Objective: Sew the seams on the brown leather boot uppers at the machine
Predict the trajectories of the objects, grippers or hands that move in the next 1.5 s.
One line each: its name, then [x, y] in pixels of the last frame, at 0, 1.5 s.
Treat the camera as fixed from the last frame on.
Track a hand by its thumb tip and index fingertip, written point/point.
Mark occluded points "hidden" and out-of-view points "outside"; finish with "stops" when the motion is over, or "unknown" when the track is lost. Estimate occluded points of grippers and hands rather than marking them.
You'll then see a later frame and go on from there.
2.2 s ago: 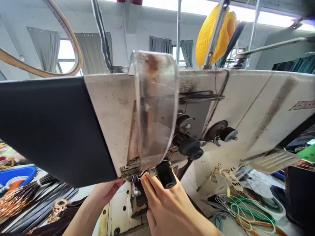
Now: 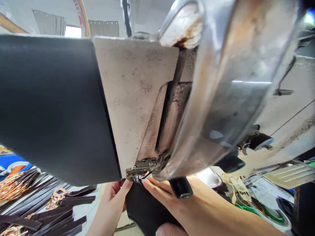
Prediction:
dark brown leather boot upper: [147, 211] [157, 219]
left hand: [134, 176]/[130, 179] [139, 193]/[139, 208]
right hand: [156, 215]/[141, 188] [180, 196]/[163, 187]

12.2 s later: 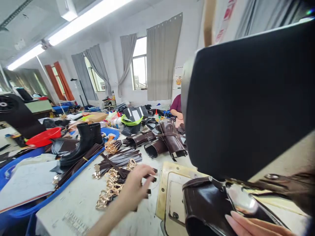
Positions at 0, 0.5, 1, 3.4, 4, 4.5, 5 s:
dark brown leather boot upper: hidden hidden [228, 235] outside outside outside outside
narrow dark brown leather strip: hidden [127, 159] [226, 205] [296, 234] [239, 207] [241, 208] [243, 213]
left hand: [148, 175]/[152, 178] [123, 161]/[122, 162] [218, 202]/[213, 197] [231, 219]/[241, 218] [219, 206]/[237, 209] [220, 200]/[234, 204] [217, 203]/[239, 211]

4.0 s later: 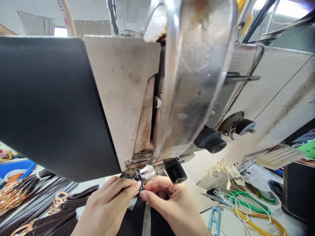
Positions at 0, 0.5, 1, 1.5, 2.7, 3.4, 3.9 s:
dark brown leather boot upper: [140, 220] [139, 215] [141, 220] [138, 215] [141, 216] [140, 208] [152, 207]
left hand: [129, 193]/[141, 186] [131, 187]/[139, 184] [127, 193]/[140, 188] [133, 189]/[139, 186] [135, 188]/[139, 184] [121, 200]/[136, 188] [125, 193]/[135, 184]
right hand: [140, 194]/[141, 197] [149, 193]/[143, 197] [139, 192]/[142, 197] [141, 192]/[142, 194] [146, 182]/[137, 184] [150, 183]/[141, 188] unknown

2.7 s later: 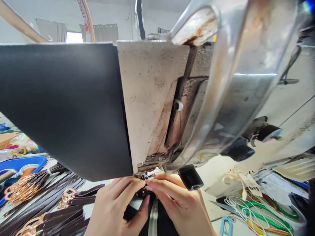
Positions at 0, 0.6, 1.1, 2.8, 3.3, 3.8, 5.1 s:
dark brown leather boot upper: [150, 220] [149, 211] [160, 211] [132, 219] [133, 232] outside outside
narrow dark brown leather strip: [145, 189] [147, 184] hidden hidden [146, 212] [148, 196] [153, 197]
left hand: [143, 190]/[147, 186] [129, 201]/[144, 190] [133, 194]/[143, 186] unknown
right hand: [155, 185]/[145, 186] [159, 186]/[149, 191] unknown

